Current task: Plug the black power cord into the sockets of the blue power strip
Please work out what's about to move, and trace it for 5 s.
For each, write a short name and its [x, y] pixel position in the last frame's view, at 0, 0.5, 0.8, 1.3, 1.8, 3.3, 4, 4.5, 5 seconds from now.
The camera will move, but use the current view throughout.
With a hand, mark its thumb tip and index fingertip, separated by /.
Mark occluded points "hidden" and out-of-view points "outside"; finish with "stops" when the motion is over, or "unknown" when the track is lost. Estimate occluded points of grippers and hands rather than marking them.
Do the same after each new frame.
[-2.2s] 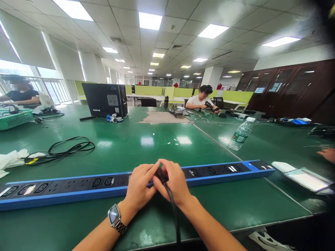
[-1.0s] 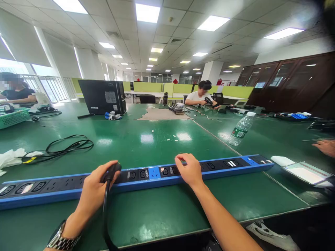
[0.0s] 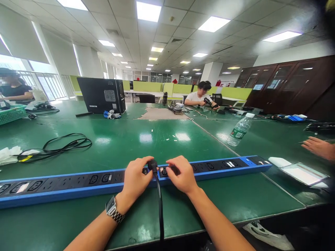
black power cord with plug: [152, 166] [179, 161] [189, 164] [187, 167] [163, 172] [151, 169] [158, 174] [181, 164] [184, 166]
left hand: [153, 169]/[154, 160] [161, 175]/[160, 163] [157, 173]/[158, 164] [156, 173]/[157, 165] [158, 176]/[161, 165] [153, 171]/[153, 165] [157, 174]/[160, 166] [162, 178]/[160, 165] [159, 176]/[158, 165]
right hand: [168, 168]/[166, 165] [180, 161]/[179, 157] [187, 161]/[186, 160] [185, 167]/[183, 165] [162, 172]/[164, 163] [177, 161]/[176, 165] [161, 180]/[160, 166] [181, 163]/[178, 160] [184, 163]/[182, 161]

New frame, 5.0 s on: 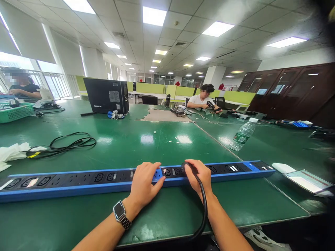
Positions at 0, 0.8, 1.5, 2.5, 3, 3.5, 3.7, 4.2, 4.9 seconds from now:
black power cord with plug: [187, 167] [191, 170] [138, 165] [121, 177] [148, 164] [158, 172] [158, 173] [161, 172] [175, 167]
left hand: [162, 176]/[162, 166] [161, 176]/[162, 168] [139, 168]/[139, 159] [127, 177]/[124, 170] [153, 165]/[151, 160] [159, 175]/[159, 169] [158, 175]/[160, 169] [159, 172]/[159, 167] [165, 177]/[164, 166]
right hand: [187, 165]/[185, 163] [190, 168]/[188, 165] [165, 177]/[165, 166] [178, 166]/[177, 170] [177, 167]/[176, 171] [176, 167]/[175, 172] [174, 169]/[173, 173] [167, 178]/[166, 169] [179, 171]/[175, 165]

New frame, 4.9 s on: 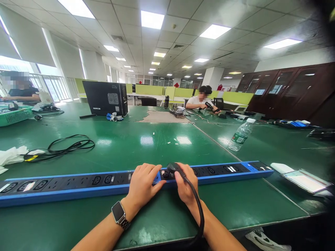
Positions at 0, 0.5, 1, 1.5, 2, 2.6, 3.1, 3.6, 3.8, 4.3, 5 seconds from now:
black power cord with plug: [173, 169] [182, 165] [184, 167] [188, 169] stops
left hand: [163, 179]/[162, 168] [161, 180]/[159, 172] [160, 180]/[159, 173] [159, 177]/[155, 179] [158, 179]/[152, 188] [159, 180]/[153, 187] [159, 179]/[154, 185] [159, 179]/[154, 185] [159, 180]/[153, 185] [159, 179]/[154, 185] [157, 175]/[157, 174]
right hand: [177, 172]/[173, 166] [183, 167]/[182, 160] [186, 167]/[185, 162] [189, 168]/[186, 165] [190, 168]/[187, 164] [190, 168]/[189, 164] [190, 168]/[188, 165] [189, 169]/[187, 165] stops

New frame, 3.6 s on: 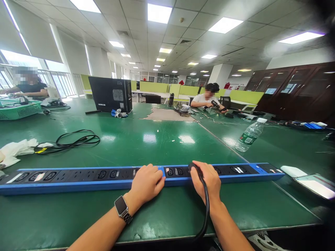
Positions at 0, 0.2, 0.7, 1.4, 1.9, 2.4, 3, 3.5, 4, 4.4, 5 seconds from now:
black power cord with plug: [193, 167] [194, 167] [193, 168] [193, 168] [192, 169] [193, 168] [194, 168] [193, 168] [192, 171] [194, 172] [200, 169]
left hand: [163, 177]/[158, 182] [163, 177]/[157, 182] [163, 177]/[157, 182] [162, 172]/[161, 172] [158, 167]/[158, 164] [158, 168]/[160, 161] [158, 168]/[160, 161] unknown
right hand: [194, 168]/[192, 163] [194, 167]/[192, 163] [194, 168]/[191, 164] [193, 169]/[191, 165] [193, 169]/[191, 164] [194, 168]/[191, 164] [196, 168]/[194, 164] [193, 169]/[191, 164] [191, 171]/[188, 167] [187, 173]/[193, 166] [194, 168]/[197, 167]

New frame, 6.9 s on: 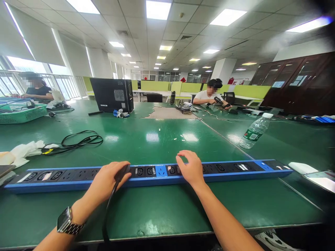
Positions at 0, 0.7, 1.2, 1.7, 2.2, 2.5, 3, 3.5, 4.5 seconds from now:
left hand: [130, 172]/[130, 166] [131, 173]/[131, 168] [133, 183]/[130, 166] [132, 182]/[131, 166] [132, 175]/[131, 166] [133, 173]/[131, 167] [132, 175]/[130, 166] stops

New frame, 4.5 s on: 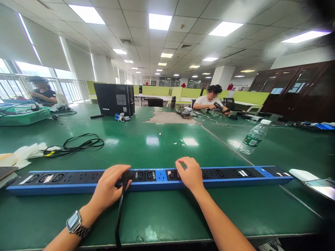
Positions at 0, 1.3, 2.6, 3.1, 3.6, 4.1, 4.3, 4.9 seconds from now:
black power cord with plug: [127, 176] [157, 172] [163, 178] [163, 177] [172, 168] [199, 172] [199, 172] [194, 173]
left hand: [130, 180]/[130, 169] [161, 172]/[160, 167] [158, 180]/[164, 172] [155, 179]/[161, 168] [165, 185]/[161, 164] [165, 186]/[162, 165] stops
right hand: [178, 162]/[177, 165] [178, 162]/[177, 164] [167, 179]/[161, 175] [160, 177]/[162, 171] [171, 167]/[171, 165] [197, 168]/[196, 168] [194, 169]/[195, 169] [190, 173]/[189, 170]

